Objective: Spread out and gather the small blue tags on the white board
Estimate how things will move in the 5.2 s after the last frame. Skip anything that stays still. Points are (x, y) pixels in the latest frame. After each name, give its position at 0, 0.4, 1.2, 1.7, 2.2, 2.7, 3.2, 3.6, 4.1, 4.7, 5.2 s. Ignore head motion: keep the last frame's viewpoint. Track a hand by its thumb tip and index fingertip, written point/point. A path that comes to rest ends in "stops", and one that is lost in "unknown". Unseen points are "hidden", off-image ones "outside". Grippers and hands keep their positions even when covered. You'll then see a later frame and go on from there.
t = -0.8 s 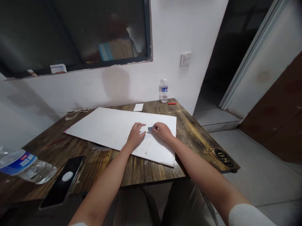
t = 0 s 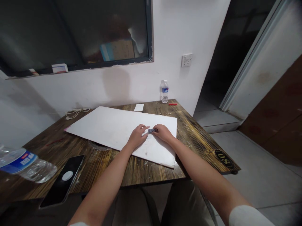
bunch of small blue tags: (151, 131) (151, 131) (142, 127) (142, 127) (142, 127) (144, 128) (149, 132) stops
left hand: (147, 134)/(151, 126) (146, 134)/(148, 125) (141, 128)/(141, 130) (141, 128)/(141, 130) (142, 128)/(141, 130) (143, 130)/(143, 131) (146, 135)/(147, 135) (146, 134)/(148, 134) (146, 134)/(147, 131) stops
right hand: (152, 132)/(153, 132) (152, 133)/(152, 132) (149, 138)/(148, 136) (152, 136)/(146, 135) (151, 137)/(145, 136) (152, 133)/(146, 130) (153, 131)/(151, 131) (151, 134)/(150, 126) (151, 134)/(150, 133) stops

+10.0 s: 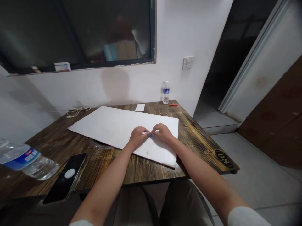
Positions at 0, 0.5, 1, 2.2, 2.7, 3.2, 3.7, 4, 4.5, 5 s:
bunch of small blue tags: (151, 134) (152, 128) (153, 126) (149, 129) (142, 124) (142, 124) (145, 126) (148, 128) stops
left hand: (151, 133)/(150, 133) (148, 127)/(148, 125) (147, 127)/(148, 126) (152, 133)/(153, 128) (145, 125)/(146, 125) (144, 124)/(145, 124) (147, 127)/(147, 127) (151, 131)/(150, 130) stops
right hand: (151, 133)/(152, 133) (153, 127)/(154, 128) (155, 125)/(155, 126) (150, 131)/(154, 129) (151, 139)/(150, 137) (151, 137)/(152, 139) (153, 129)/(152, 131) (151, 129)/(151, 129) (150, 127)/(154, 129) (149, 130)/(153, 130)

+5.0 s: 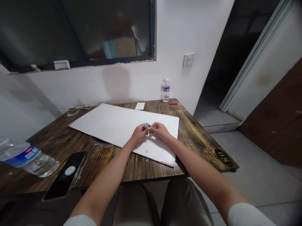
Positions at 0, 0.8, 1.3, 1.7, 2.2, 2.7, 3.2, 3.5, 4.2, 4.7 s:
right hand: (148, 128)/(152, 128) (147, 133)/(146, 129) (148, 130)/(149, 124) (149, 128)/(152, 129) (149, 128)/(152, 128) (153, 125)/(155, 122) (156, 128)/(156, 126) (152, 126)/(152, 128) (155, 124)/(155, 126) (157, 127)/(158, 128)

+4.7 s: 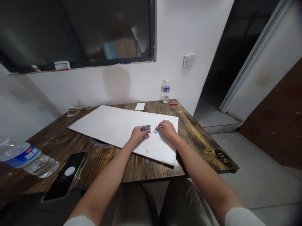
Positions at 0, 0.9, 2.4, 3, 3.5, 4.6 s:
left hand: (151, 131)/(149, 131) (151, 129)/(151, 131) (146, 125)/(144, 129) (147, 126)/(145, 130) (148, 126)/(146, 131) (151, 128)/(152, 131)
right hand: (157, 127)/(158, 128) (152, 125)/(154, 127) (156, 124)/(156, 127) (158, 128)/(160, 129) (154, 125)/(154, 127) (149, 131)/(151, 129)

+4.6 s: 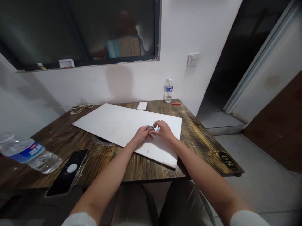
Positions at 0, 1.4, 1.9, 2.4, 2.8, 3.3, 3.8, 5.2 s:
bunch of small blue tags: (150, 128) (144, 124) (145, 124) (146, 125) (149, 129) (150, 128) (149, 128) (144, 125)
left hand: (153, 127)/(154, 130) (147, 123)/(147, 124) (147, 123)/(148, 124) (149, 124)/(150, 126) (154, 130)/(153, 131) (154, 130)/(153, 131) (153, 130)/(152, 131) (146, 123)/(147, 125)
right hand: (151, 131)/(153, 128) (159, 128)/(159, 126) (162, 130)/(160, 132) (159, 128)/(160, 128) (152, 127)/(154, 128) (155, 126)/(155, 127) (154, 127)/(156, 128) (156, 128)/(158, 130)

